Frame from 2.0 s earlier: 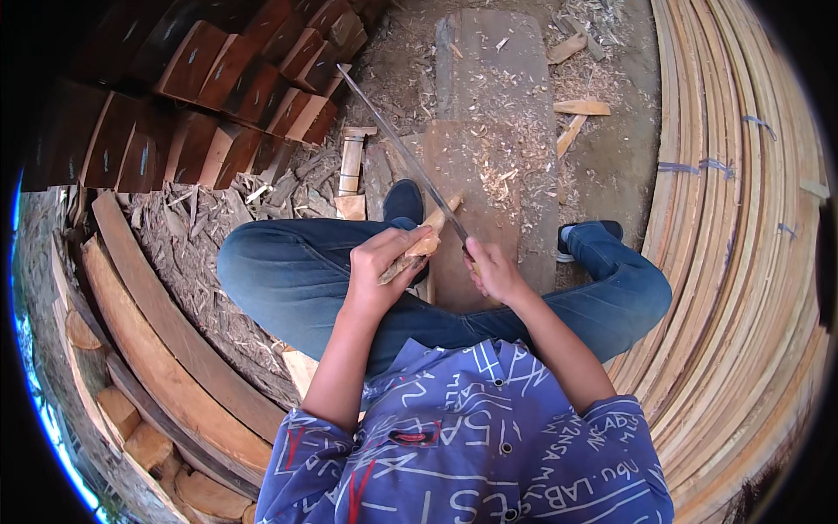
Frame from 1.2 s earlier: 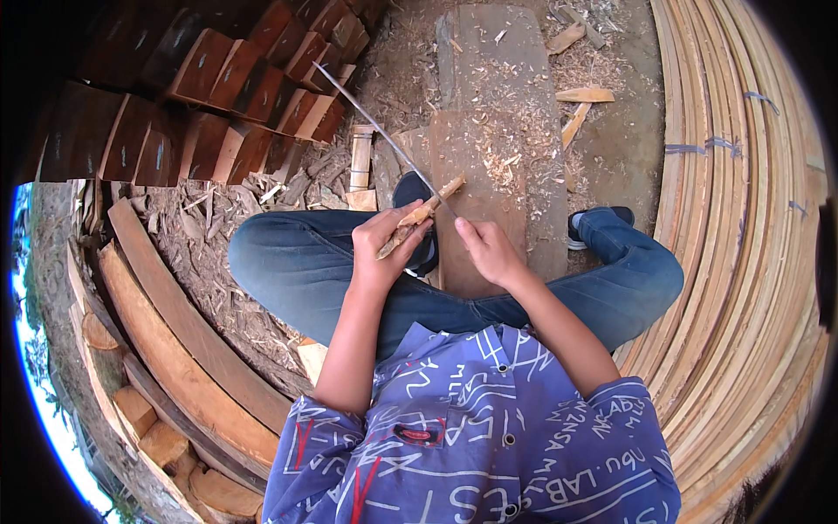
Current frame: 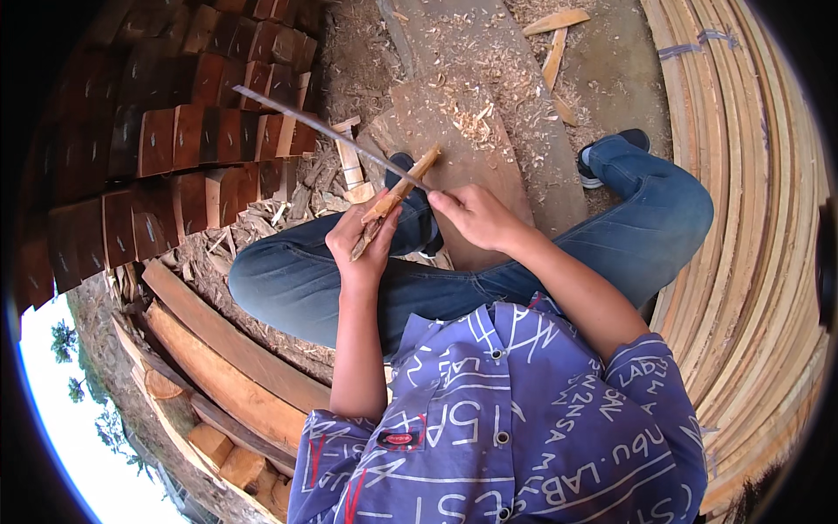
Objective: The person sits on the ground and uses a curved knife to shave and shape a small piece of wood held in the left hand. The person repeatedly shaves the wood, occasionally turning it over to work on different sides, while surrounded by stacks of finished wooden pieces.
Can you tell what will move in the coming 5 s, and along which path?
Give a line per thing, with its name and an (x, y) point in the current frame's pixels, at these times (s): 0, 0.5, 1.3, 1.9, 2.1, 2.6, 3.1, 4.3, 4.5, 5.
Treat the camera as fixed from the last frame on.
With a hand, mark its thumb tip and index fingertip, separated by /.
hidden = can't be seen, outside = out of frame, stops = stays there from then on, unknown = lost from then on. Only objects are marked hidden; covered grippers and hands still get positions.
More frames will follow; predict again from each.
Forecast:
long knife with wooden handle: (360, 149) (342, 168) (356, 151) (366, 148) (352, 162) (365, 154) (373, 147) (359, 151) (409, 139) (375, 155)
left hand: (394, 210)/(382, 192) (380, 211)/(368, 199) (377, 213)/(365, 203) (375, 211)/(363, 202) (375, 212)/(362, 202) (377, 211)/(364, 202) (377, 209)/(364, 201) (376, 206)/(367, 201) (373, 208)/(361, 199) (370, 201)/(362, 198)
right hand: (433, 197)/(451, 215) (418, 212)/(437, 230) (416, 202)/(436, 227) (422, 195)/(446, 219) (415, 207)/(429, 225) (427, 198)/(446, 213) (430, 195)/(454, 216) (428, 195)/(448, 215) (441, 185)/(458, 204) (430, 211)/(447, 221)

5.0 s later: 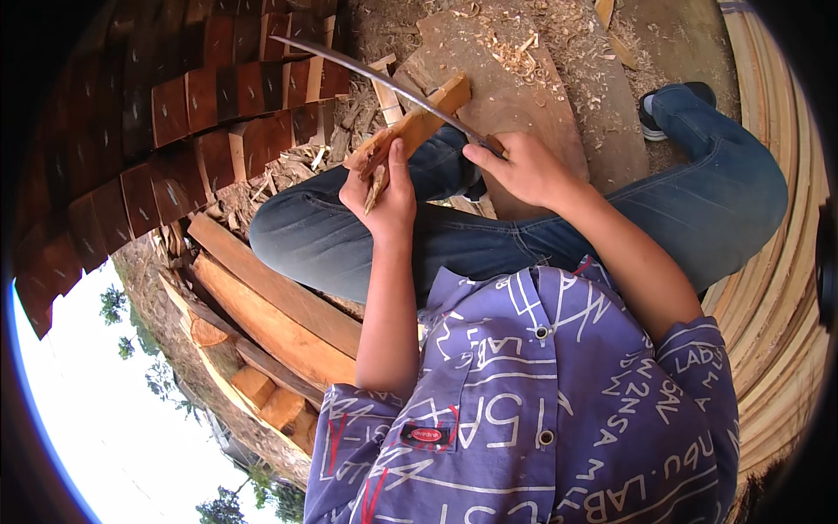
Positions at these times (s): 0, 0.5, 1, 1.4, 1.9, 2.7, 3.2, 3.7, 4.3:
long knife with wooden handle: (399, 89) (393, 83) (389, 89) (385, 84) (423, 73) (439, 66) (427, 73) (409, 84) (427, 83)
small carved piece of wood: (407, 131) (411, 135) (411, 133) (418, 131) (413, 129) (423, 124) stops
left hand: (393, 139)/(386, 136) (403, 139)/(395, 138) (402, 137)/(396, 140) (404, 138)/(400, 138) (405, 133)/(400, 134) (414, 130)/(407, 129) (415, 132)/(409, 129) (414, 130)/(408, 128) (407, 129)/(402, 131)
right hand: (464, 150)/(486, 161) (458, 130)/(484, 156) (461, 133)/(489, 156) (459, 128)/(485, 151) (477, 121)/(506, 145) (494, 115)/(526, 147) (485, 123)/(515, 149) (484, 120)/(512, 144) (487, 130)/(517, 151)

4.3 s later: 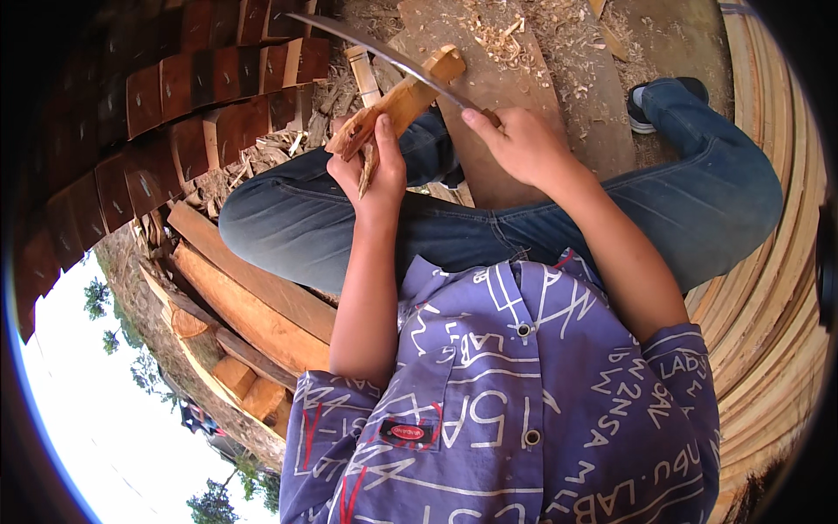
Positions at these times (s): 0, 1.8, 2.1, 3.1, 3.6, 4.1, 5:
long knife with wooden handle: (406, 65) (520, 35) (581, 27) outside (499, 0) outside (512, 45)
small carved piece of wood: (397, 107) (331, 94) (232, 29) (368, 61) (403, 56) (443, 52) (387, 109)
left hand: (382, 113)/(377, 115) (339, 100)/(334, 84) outside outside (413, 11)/outside (460, 119)/(466, 36) (384, 139)/(376, 108)
right hand: (467, 115)/(498, 138) (535, 117)/(552, 125) (597, 125)/(608, 132) (511, 85)/(528, 81) (493, 69)/(507, 72) (470, 66)/(475, 59) (532, 134)/(545, 128)

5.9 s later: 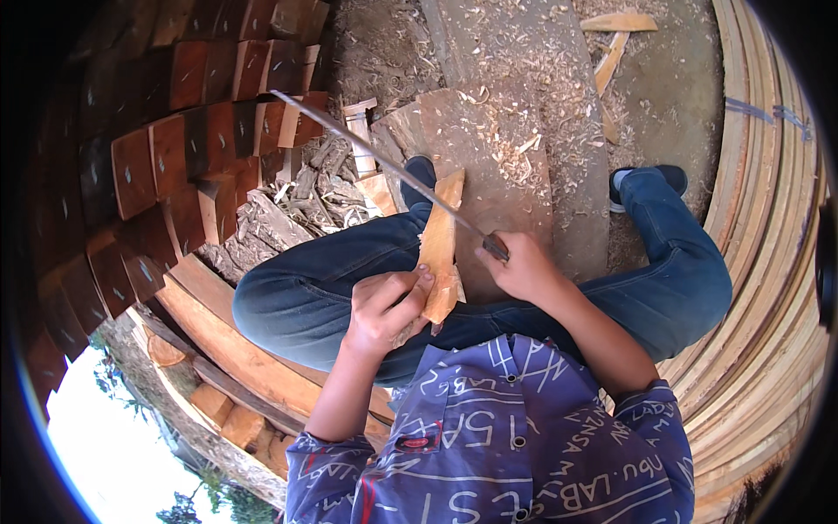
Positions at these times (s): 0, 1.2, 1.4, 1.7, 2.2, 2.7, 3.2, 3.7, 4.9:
long knife with wooden handle: (409, 179) (363, 208) (395, 174) (395, 182) (356, 210) (402, 172) (436, 140) (489, 184) (405, 206)
small carved piece of wood: (439, 249) (418, 241) (417, 243) (415, 245) (407, 247) (405, 232) (382, 228) (384, 234) (434, 250)
left hand: (434, 301)/(429, 281) (405, 294)/(388, 281) (407, 292)/(384, 282) (397, 298)/(381, 288) (399, 296)/(372, 282) (397, 270)/(369, 272) (379, 247)/(362, 245) (377, 242)/(368, 225) (412, 298)/(427, 277)
right hand: (479, 252)/(494, 257) (456, 275)/(458, 272) (469, 254)/(471, 252) (473, 250)/(477, 249) (466, 258)/(467, 255) (475, 228)/(479, 226) (492, 217)/(497, 215) (508, 236)/(519, 258) (476, 266)/(500, 272)

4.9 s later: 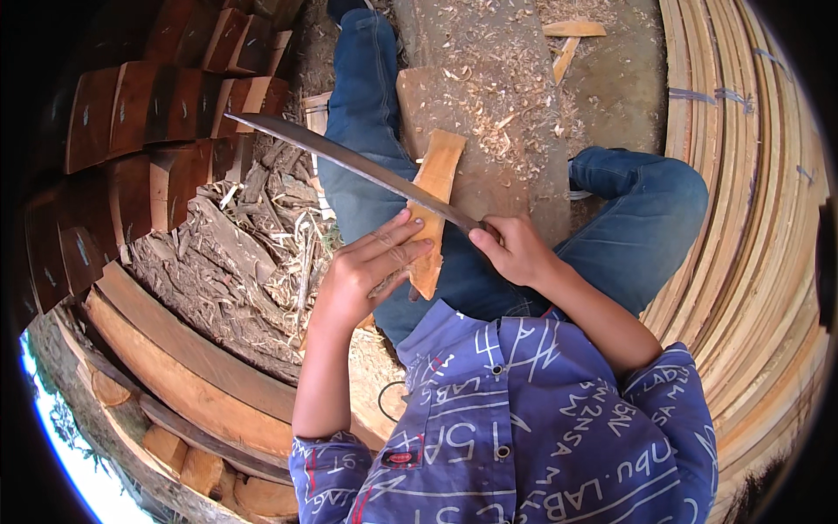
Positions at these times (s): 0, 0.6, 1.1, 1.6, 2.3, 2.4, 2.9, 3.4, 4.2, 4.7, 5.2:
long knife with wooden handle: (386, 178) (368, 161) (403, 132) (365, 137) (363, 138) (411, 118) (376, 124) (436, 93) (399, 104) (382, 111) (393, 108)
small carved piece of wood: (429, 214) (426, 202) (420, 198) (412, 186) (418, 182) (418, 183) (424, 180) (414, 178) (416, 176) (405, 170) (408, 171)
left hand: (404, 273)/(426, 241) (393, 264)/(417, 221) (383, 253)/(404, 214) (378, 239)/(390, 197) (379, 233)/(396, 188) (379, 238)/(395, 193) (400, 226)/(399, 189) (400, 214)/(387, 184) (411, 201)/(398, 173) (402, 192)/(385, 168) (402, 195)/(382, 173)
right hand: (469, 234)/(488, 243) (460, 217)/(481, 233) (471, 186)/(483, 206) (454, 193)/(478, 217) (457, 192)/(480, 214) (472, 168)/(490, 196) (461, 187)/(480, 212) (474, 159)/(483, 197) (468, 166)/(480, 197) (458, 173)/(466, 198) (460, 167)/(476, 203)

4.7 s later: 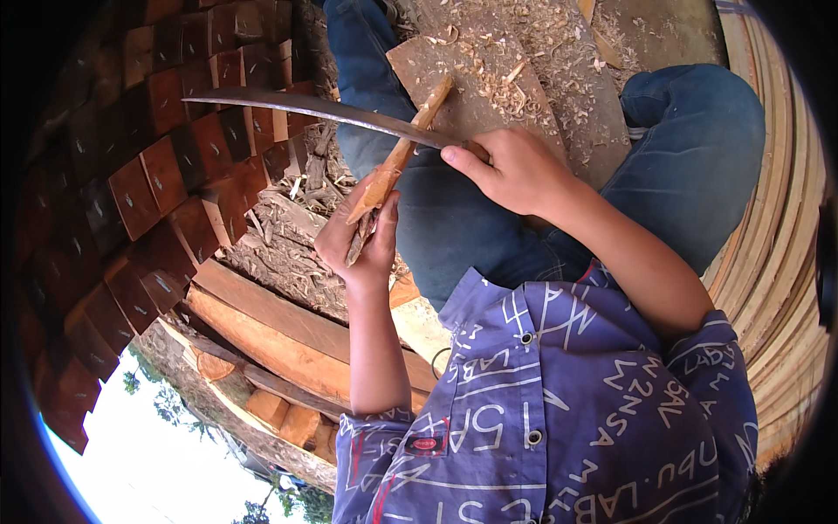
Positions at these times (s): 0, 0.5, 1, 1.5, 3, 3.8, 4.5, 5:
long knife with wooden handle: (356, 117) (367, 108) (349, 126) (405, 75) (440, 58) (437, 73) (378, 79) (396, 43)
small carved piece of wood: (390, 169) (393, 170) (388, 164) (389, 164) (416, 169) (409, 150) stops
left hand: (392, 191)/(369, 172) (391, 194)/(367, 179) (383, 194)/(359, 181) (387, 193)/(365, 177) (417, 190)/(400, 170) (414, 170)/(393, 153) stops
right hand: (445, 159)/(477, 174) (449, 150)/(490, 177) (438, 163)/(478, 176) (482, 119)/(512, 137) (500, 117)/(524, 144) (511, 136)/(533, 141) (465, 133)/(500, 138) (484, 111)/(511, 130)

